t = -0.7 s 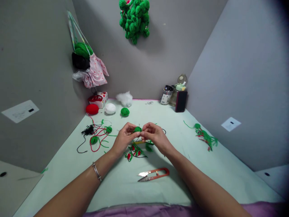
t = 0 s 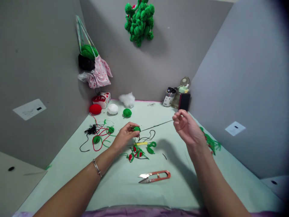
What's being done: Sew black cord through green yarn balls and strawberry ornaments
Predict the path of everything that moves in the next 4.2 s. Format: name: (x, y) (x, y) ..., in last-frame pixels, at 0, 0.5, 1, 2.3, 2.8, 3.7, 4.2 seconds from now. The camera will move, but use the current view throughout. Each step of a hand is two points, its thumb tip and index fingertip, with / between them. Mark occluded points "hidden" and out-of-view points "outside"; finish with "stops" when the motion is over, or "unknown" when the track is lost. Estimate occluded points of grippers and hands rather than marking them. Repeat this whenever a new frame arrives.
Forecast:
small green crocheted ball: (136, 130) (127, 119) (125, 123) (138, 131) (134, 127) (136, 129) (137, 130)
long black cord: (154, 127) (143, 134) (162, 116) (163, 135) (151, 136) (141, 146) (141, 146)
left hand: (140, 131)/(138, 127) (130, 122)/(129, 117) (130, 125)/(129, 121) (140, 132)/(140, 129) (133, 124)/(137, 123) (137, 126)/(138, 128) (137, 127)/(139, 128)
right hand: (180, 109)/(181, 112) (171, 113)/(170, 115) (183, 113)/(179, 122) (142, 134)/(139, 141) (151, 125)/(146, 127) (143, 134)/(143, 137) (141, 134)/(141, 137)

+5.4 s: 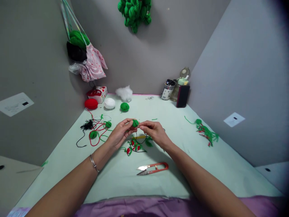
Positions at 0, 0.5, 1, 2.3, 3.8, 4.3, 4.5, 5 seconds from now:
small green crocheted ball: (135, 124) (135, 123) (135, 123) (136, 124) (116, 113) (132, 121) (132, 120) (131, 123)
long black cord: (140, 142) (140, 142) (141, 142) (140, 139) (171, 101) (138, 132) (140, 132) (180, 110)
silver sewing needle: (138, 127) (137, 127) (137, 126) hidden hidden (141, 119) (139, 120) (237, 87)
left hand: (135, 121)/(135, 122) (134, 120)/(135, 122) (135, 121)/(135, 123) (137, 123)/(135, 123) (121, 112)/(118, 110) (135, 122)/(134, 119) (136, 123)/(135, 119) (133, 123)/(134, 120)
right hand: (140, 127)/(138, 128) (141, 128)/(137, 129) (140, 127)/(138, 130) (139, 125)/(141, 130) (242, 70)/(248, 75) (138, 122)/(135, 128) (138, 125)/(139, 132) (228, 90)/(221, 104)

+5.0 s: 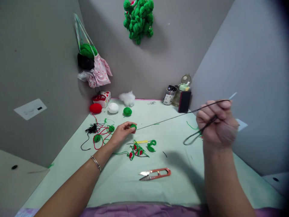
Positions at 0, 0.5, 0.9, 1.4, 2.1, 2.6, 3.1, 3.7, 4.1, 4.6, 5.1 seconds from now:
small green crocheted ball: (133, 127) (138, 127) (137, 127) (138, 129) (139, 130) (140, 130) (142, 133) (142, 132) (140, 131) (135, 130) (125, 122)
long black cord: (181, 116) (153, 138) (147, 138) (145, 138) (150, 142) (151, 142) (154, 143) (154, 144) (150, 142) (145, 136) (169, 129)
silver sewing needle: (233, 96) (147, 124) (141, 128) (141, 130) (143, 130) (144, 130) (145, 133) (145, 132) (144, 131) (141, 129) hidden
left hand: (136, 128)/(136, 125) (138, 127)/(140, 125) (137, 128)/(138, 125) (139, 131)/(137, 127) (140, 131)/(138, 129) (141, 132)/(139, 129) (143, 135)/(141, 131) (143, 134)/(140, 131) (144, 133)/(141, 129) (139, 132)/(136, 130) (129, 124)/(125, 121)
right hand: (224, 99)/(219, 111) (152, 125)/(153, 127) (147, 129)/(143, 131) (146, 131)/(144, 134) (143, 130)/(143, 133) (144, 131)/(144, 134) (147, 133)/(146, 136) (145, 132)/(146, 135) (146, 131)/(146, 131) (146, 129)/(143, 132) (200, 105)/(194, 102)

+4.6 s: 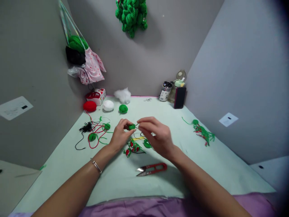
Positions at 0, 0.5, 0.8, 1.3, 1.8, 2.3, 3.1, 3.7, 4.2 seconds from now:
small green crocheted ball: (131, 127) (121, 120) (133, 127) (130, 124) (133, 123) (135, 128) (131, 119) (134, 123) (136, 124)
long black cord: (140, 133) (165, 124) (143, 139) (149, 156) (150, 157) (149, 159) (145, 156) stops
silver sewing needle: (137, 125) hidden hidden hidden (149, 129) (140, 127) (139, 128) stops
left hand: (135, 129)/(132, 127) (125, 121)/(120, 118) (136, 129)/(134, 126) (134, 127)/(132, 121) (135, 127)/(134, 119) (137, 131)/(138, 126) (130, 121)/(129, 118) (135, 126)/(132, 122) (136, 126)/(134, 124)
right hand: (142, 126)/(139, 129) (194, 100)/(189, 97) (138, 128)/(137, 127) (158, 147)/(159, 149) (152, 134)/(156, 141) (140, 131)/(141, 135) (144, 132)/(135, 125) (141, 131)/(139, 133) (141, 130)/(140, 132)

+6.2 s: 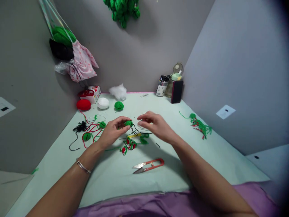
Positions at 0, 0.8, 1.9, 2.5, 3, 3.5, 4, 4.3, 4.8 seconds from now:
small green crocheted ball: (129, 123) (128, 121) (123, 116) (131, 123) (129, 122) (131, 126) (126, 120) stops
long black cord: (138, 131) (149, 129) (135, 130) (138, 131) (139, 134) (144, 139) (150, 135) (144, 136) (138, 139)
silver sewing needle: hidden (156, 105) (132, 129) (136, 120) hidden hidden hidden (137, 117) (133, 125)
left hand: (131, 127)/(131, 122) (128, 123)/(129, 119) (122, 116)/(123, 112) (131, 125)/(133, 120) (131, 124)/(131, 119) (134, 127)/(134, 123) (124, 120)/(128, 116) (128, 121)/(129, 118) (129, 122)/(128, 119)
right hand: (140, 121)/(138, 120) (153, 111)/(152, 114) (136, 130)/(136, 134) (136, 122)/(133, 126) (138, 128)/(134, 133) (140, 126)/(136, 130) (153, 110)/(148, 109) (144, 119)/(140, 119) (135, 128)/(135, 131)

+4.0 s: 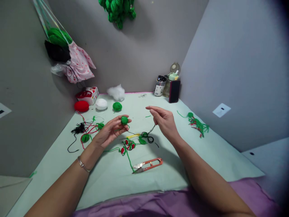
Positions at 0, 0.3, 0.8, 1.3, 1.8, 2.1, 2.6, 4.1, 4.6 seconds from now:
small green crocheted ball: (124, 121) (126, 121) (126, 122) (126, 123) (127, 123) (127, 123) (130, 126) (120, 120) (125, 124)
long black cord: (149, 135) (142, 136) (136, 139) (135, 139) (135, 139) (135, 139) (145, 139) (158, 107) (135, 129)
silver sewing needle: hidden (135, 118) (131, 126) (130, 127) (130, 126) (131, 126) (132, 128) hidden hidden
left hand: (122, 121)/(126, 117) (126, 122)/(127, 118) (127, 123)/(126, 119) (128, 124)/(126, 120) (128, 124)/(126, 121) (129, 125)/(126, 121) (133, 128)/(129, 124) (122, 123)/(123, 119) (128, 125)/(129, 122)
right hand: (151, 110)/(146, 109) (142, 119)/(138, 119) (133, 129)/(133, 132) (131, 131)/(133, 134) (132, 130)/(132, 132) (133, 129)/(132, 131) (133, 127)/(136, 126) (206, 50)/(201, 45) (135, 122)/(135, 125)

